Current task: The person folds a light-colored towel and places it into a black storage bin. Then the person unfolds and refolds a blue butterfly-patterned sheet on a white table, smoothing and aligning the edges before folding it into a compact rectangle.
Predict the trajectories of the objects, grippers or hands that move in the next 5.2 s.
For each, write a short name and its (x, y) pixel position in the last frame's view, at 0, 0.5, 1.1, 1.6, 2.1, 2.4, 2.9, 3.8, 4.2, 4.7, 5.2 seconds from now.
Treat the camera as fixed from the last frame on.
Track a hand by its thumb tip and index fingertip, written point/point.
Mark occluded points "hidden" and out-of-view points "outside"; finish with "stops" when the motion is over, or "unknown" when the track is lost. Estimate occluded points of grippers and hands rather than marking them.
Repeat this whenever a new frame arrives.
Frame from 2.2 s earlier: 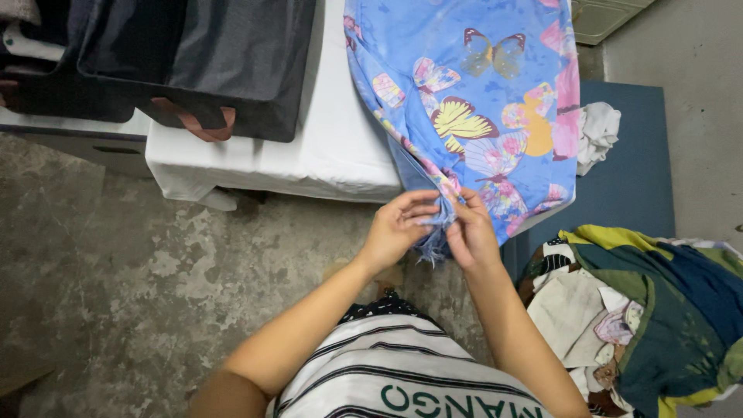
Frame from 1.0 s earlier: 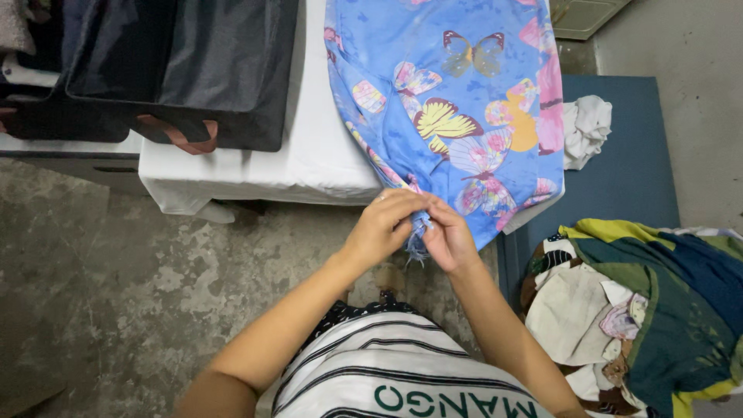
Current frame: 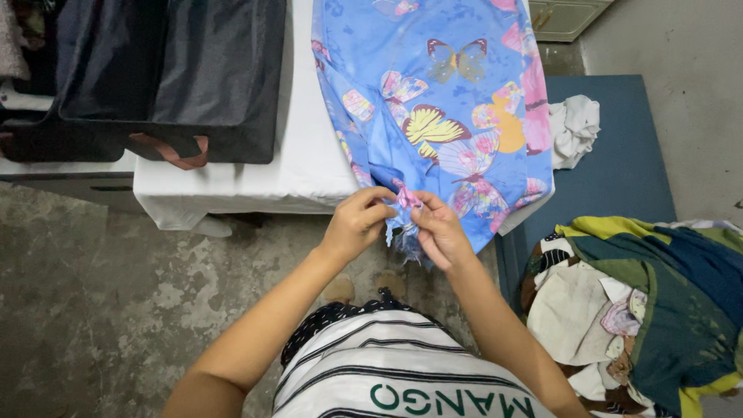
blue butterfly-patterned sheet: (437, 110) (433, 109) (429, 104) (437, 103) (435, 105) (438, 107) (431, 111) (429, 105) (417, 97) (419, 86) (426, 82)
left hand: (383, 218)/(392, 212) (383, 227)/(401, 215) (384, 211)/(394, 208) (391, 218)/(401, 210) (390, 219)/(400, 211) (388, 232)/(402, 224) (370, 239)/(399, 221) (394, 180)/(403, 170) (349, 134)/(356, 123) (325, 99)/(326, 92) (326, 99)/(325, 93)
right hand: (412, 216)/(410, 199) (416, 200)/(418, 187) (411, 209)/(403, 206) (426, 208)/(416, 204) (431, 198)/(422, 204) (432, 205)/(427, 208) (442, 211)/(445, 190) (407, 240)/(414, 232) (454, 222)/(474, 220) (515, 205)/(532, 182) (497, 202)/(499, 188)

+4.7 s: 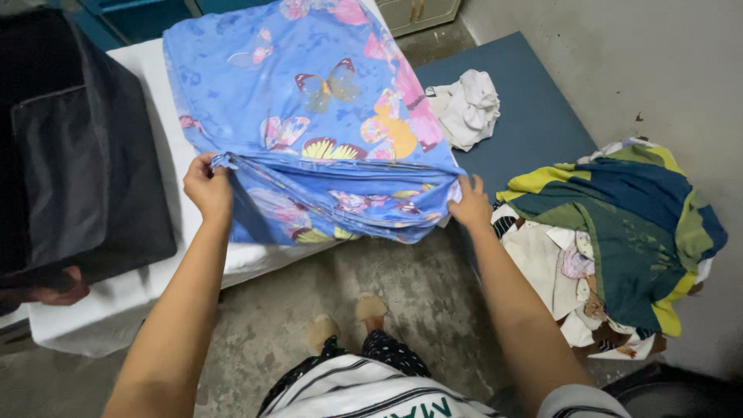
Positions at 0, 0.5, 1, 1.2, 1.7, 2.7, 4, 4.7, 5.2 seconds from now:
blue butterfly-patterned sheet: (316, 122) (324, 114) (324, 110) (316, 102) (324, 115) (316, 110) (318, 102) (322, 100) (324, 98)
left hand: (221, 165)/(219, 159) (229, 160)/(225, 155) (223, 166)/(217, 167) (237, 164)/(229, 165) (223, 151)/(220, 152) (228, 166)/(224, 169) (212, 175)/(208, 180) (210, 179)/(204, 180) (216, 175)/(211, 176)
right hand: (451, 204)/(461, 177) (433, 208)/(432, 192) (441, 145)/(444, 123) (419, 186)/(428, 165) (422, 203)/(422, 195) (455, 185)/(456, 172) (458, 129)/(459, 128) (427, 129)/(408, 115) (452, 138)/(453, 128)

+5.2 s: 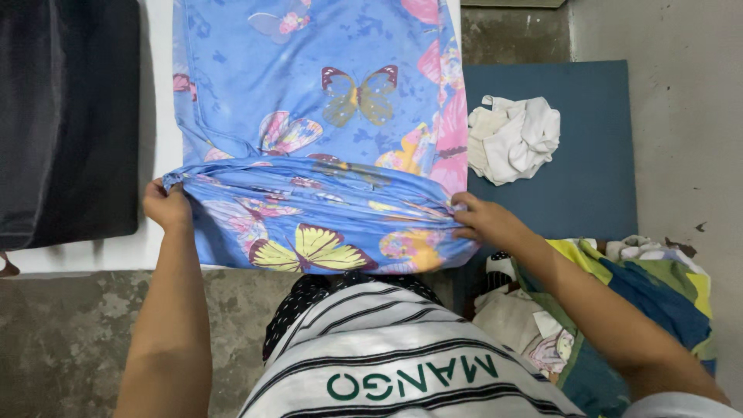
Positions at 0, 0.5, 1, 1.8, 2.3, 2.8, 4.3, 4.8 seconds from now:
blue butterfly-patterned sheet: (323, 132) (325, 134) (323, 138) (298, 212) (272, 301) (262, 402) outside outside
left hand: (179, 181)/(172, 180) (183, 180)/(175, 180) (165, 193)/(159, 186) (98, 314)/(100, 308) (127, 411)/(127, 401) outside outside outside
right hand: (456, 236)/(461, 224) (450, 225)/(419, 194) (466, 245)/(454, 227) (459, 361)/(433, 341) (439, 410)/(436, 404) outside outside outside

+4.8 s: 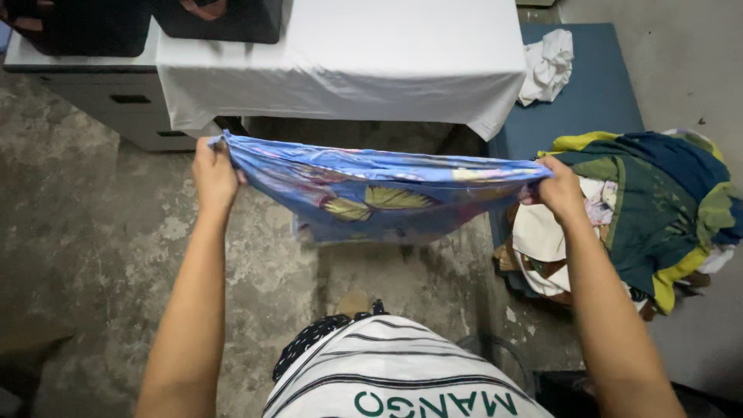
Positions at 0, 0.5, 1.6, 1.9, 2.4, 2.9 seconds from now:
blue butterfly-patterned sheet: (377, 193) (392, 125) outside outside outside outside
left hand: (223, 140)/(228, 144) (221, 82)/(228, 82) outside outside (331, 8)/(315, 12) (333, 45)/(320, 53)
right hand: (542, 180)/(532, 168) (577, 95)/(562, 85) outside outside outside outside

